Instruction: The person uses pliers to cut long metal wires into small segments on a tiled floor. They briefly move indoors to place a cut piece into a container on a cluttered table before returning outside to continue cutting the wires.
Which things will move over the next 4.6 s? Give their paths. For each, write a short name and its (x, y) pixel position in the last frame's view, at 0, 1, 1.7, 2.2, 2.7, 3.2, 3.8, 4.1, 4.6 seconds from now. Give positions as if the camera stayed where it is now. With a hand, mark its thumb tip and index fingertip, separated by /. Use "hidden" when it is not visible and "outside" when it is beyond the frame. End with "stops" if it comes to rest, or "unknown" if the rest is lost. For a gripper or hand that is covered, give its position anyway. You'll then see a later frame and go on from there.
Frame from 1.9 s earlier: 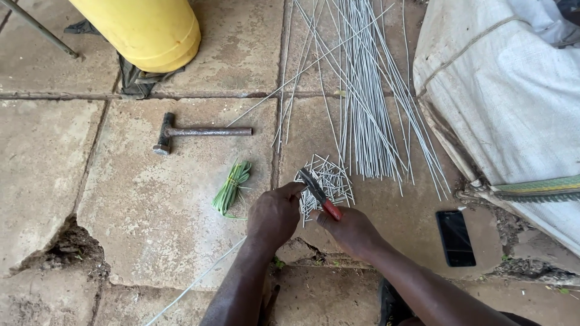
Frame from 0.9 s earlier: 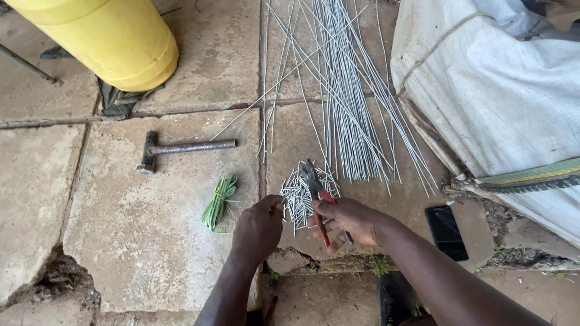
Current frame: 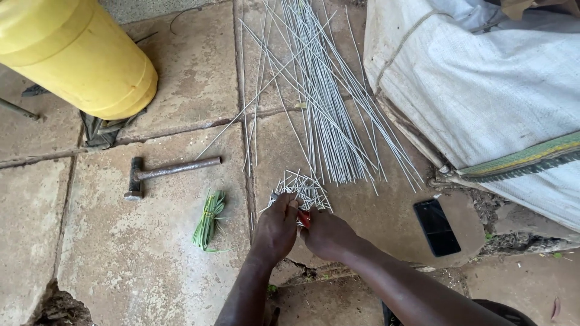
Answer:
red-handled pliers: (301, 215) (292, 206) (295, 207) (302, 203) (308, 197) (306, 200) (302, 207) (301, 208) (301, 213)
long metal wire: hidden (189, 292) (192, 292) (169, 292) (175, 295) (189, 289) (205, 283) (210, 281) (220, 297)
left hand: (294, 203)/(303, 204) (267, 203)/(272, 201) (268, 204)/(277, 200) (258, 210)/(264, 208) (254, 207)/(261, 205) (265, 213)/(274, 208) (274, 209)/(286, 203) (272, 206)/(285, 198) (284, 191)/(292, 192)
right hand: (300, 231)/(311, 223) (292, 222)/(295, 227) (289, 221)/(299, 226) (298, 222)/(310, 230) (297, 204)/(299, 224) (297, 206)/(301, 213) (296, 223)/(304, 226) (296, 224)/(300, 225) (300, 235)/(310, 214)

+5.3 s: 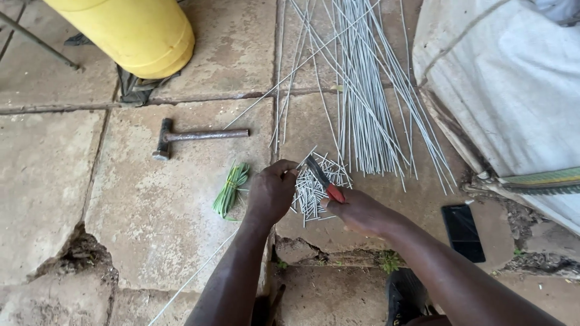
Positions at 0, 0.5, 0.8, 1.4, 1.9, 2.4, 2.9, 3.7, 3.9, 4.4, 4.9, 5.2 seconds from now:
red-handled pliers: (328, 186) (322, 191) (323, 192) (322, 190) (323, 185) (331, 187) (332, 185) (336, 177) (327, 185) stops
long metal wire: (224, 244) (216, 249) (211, 248) (206, 248) (213, 237) (220, 253) (234, 246) (239, 233) (233, 249) (217, 240) (213, 242) (210, 247)
left hand: (295, 173)/(303, 169) (297, 179)/(304, 175) (298, 182)/(307, 179) (296, 183)/(305, 180) (296, 180)/(302, 174) (291, 188)/(301, 181) (296, 180)/(305, 181) (302, 172)/(307, 169) (297, 176)/(300, 179) stops
right hand: (329, 200)/(335, 206) (314, 202)/(322, 209) (318, 206)/(323, 209) (321, 202)/(329, 216) (320, 194)/(321, 216) (324, 192)/(325, 205) (327, 199)/(331, 200) (335, 196)/(336, 201) (324, 199)/(326, 203) (319, 202)/(322, 207) (324, 196)/(334, 210) (321, 202)/(329, 216)

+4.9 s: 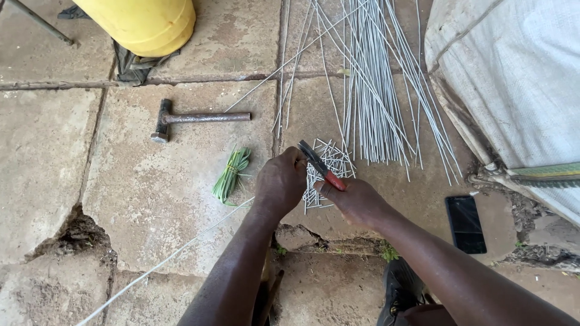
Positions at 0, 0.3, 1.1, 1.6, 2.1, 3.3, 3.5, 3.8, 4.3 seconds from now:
red-handled pliers: (326, 173) (327, 173) (338, 174) (331, 184) (340, 168) (329, 176) (325, 174) (323, 172) (337, 174)
long metal wire: (213, 226) (210, 232) (195, 278) (216, 250) (235, 224) (201, 231) (208, 228) (198, 225) (298, 147)
left hand: (301, 163)/(304, 165) (300, 165)/(304, 166) (297, 174)/(307, 174) (320, 161)/(329, 162) (304, 163)/(309, 159) (300, 170)/(310, 169) (300, 166)/(310, 163) (295, 166)/(304, 158) (296, 162)/(306, 152)
right hand: (328, 184)/(337, 198) (324, 190)/(331, 204) (330, 179)/(329, 188) (325, 205)/(333, 206) (336, 183)/(337, 191) (327, 193)/(333, 202) (322, 190)/(332, 203) (319, 190)/(325, 204) (328, 186)/(329, 196)

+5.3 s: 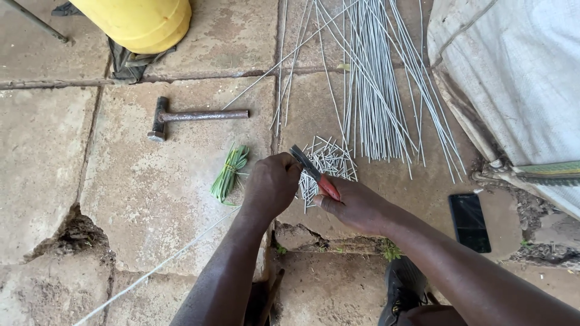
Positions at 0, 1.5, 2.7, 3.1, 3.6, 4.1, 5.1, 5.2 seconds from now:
red-handled pliers: (320, 177) (324, 171) (338, 172) (333, 169) (323, 177) (322, 171) (337, 170) (333, 171)
long metal wire: (201, 236) (221, 243) (227, 240) (218, 249) (224, 225) (231, 231) (197, 271) (193, 282)
left hand: (298, 169)/(299, 175) (299, 165)/(307, 159) (303, 170)/(309, 171) (297, 169)/(306, 173) (300, 166)/(306, 170) (300, 164)/(307, 168) (296, 169)/(297, 171) (293, 171)/(295, 174)
right hand: (320, 199)/(325, 199) (320, 187)/(326, 200) (335, 188)/(339, 183) (337, 191)/(333, 183) (319, 195)/(331, 199) (319, 186)/(326, 200) (327, 176)/(328, 186) (328, 180)/(328, 188)

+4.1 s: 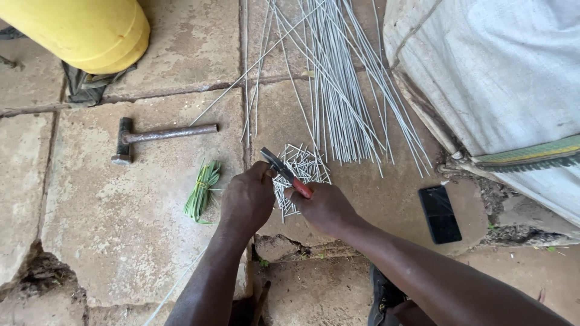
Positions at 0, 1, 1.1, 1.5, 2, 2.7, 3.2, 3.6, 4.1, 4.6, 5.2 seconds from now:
red-handled pliers: (294, 179) (308, 177) (304, 178) (294, 186) (293, 187) (299, 176) (307, 177) (298, 181) (293, 187) (294, 186) (295, 179)
long metal wire: (204, 251) (170, 298) (167, 311) (185, 264) (190, 262) (177, 266) (185, 268) (185, 263) (188, 257) (188, 254) (199, 237)
left hand: (269, 175)/(277, 178) (265, 180)/(268, 181) (264, 182)/(267, 184) (269, 180)/(277, 180) (268, 179)/(273, 185) (267, 175)/(267, 188) (267, 179)/(274, 184) (264, 178)/(274, 180) (267, 182)/(278, 183) (267, 182)/(278, 183) (265, 175)/(275, 178)
right hand: (292, 194)/(300, 208) (298, 184)/(302, 193) (299, 187)/(302, 195) (289, 201)/(305, 209) (291, 200)/(302, 208) (296, 194)/(304, 202) (300, 186)/(303, 203) (291, 192)/(295, 203) (291, 198)/(299, 206) (290, 201)/(294, 204) (291, 191)/(305, 210)

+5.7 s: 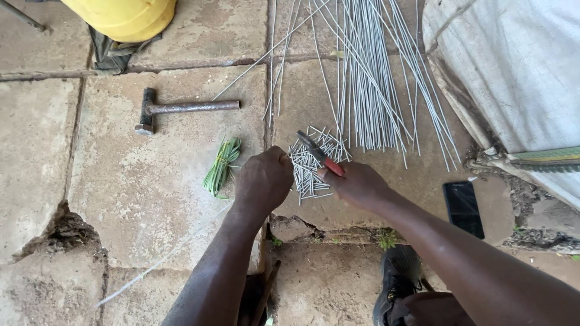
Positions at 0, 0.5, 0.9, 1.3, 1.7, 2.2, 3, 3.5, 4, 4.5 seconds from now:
red-handled pliers: (326, 160) (328, 160) (324, 166) (319, 166) (315, 159) (315, 160) (313, 156) (314, 156) (323, 172) (314, 166)
long metal wire: (203, 229) (212, 232) (235, 227) (255, 223) (276, 218) (286, 208) (277, 218) (276, 219) (272, 229) (307, 131)
left hand: (285, 158)/(288, 166) (290, 164)/(295, 169) (298, 155)/(311, 159) (300, 156)/(310, 162) (295, 146)/(308, 148) (308, 140)/(321, 142) (307, 136)/(320, 138) (310, 135)/(324, 137) (321, 149)/(334, 153) (301, 147)/(313, 148)
right hand: (325, 176)/(334, 186) (321, 165)/(321, 175) (323, 179)/(322, 184) (320, 189)/(319, 170) (316, 185)/(326, 180) (301, 187)/(310, 197) (440, 207)/(485, 189) (440, 211)/(486, 188) (312, 213)/(325, 210) (304, 186)/(306, 194)

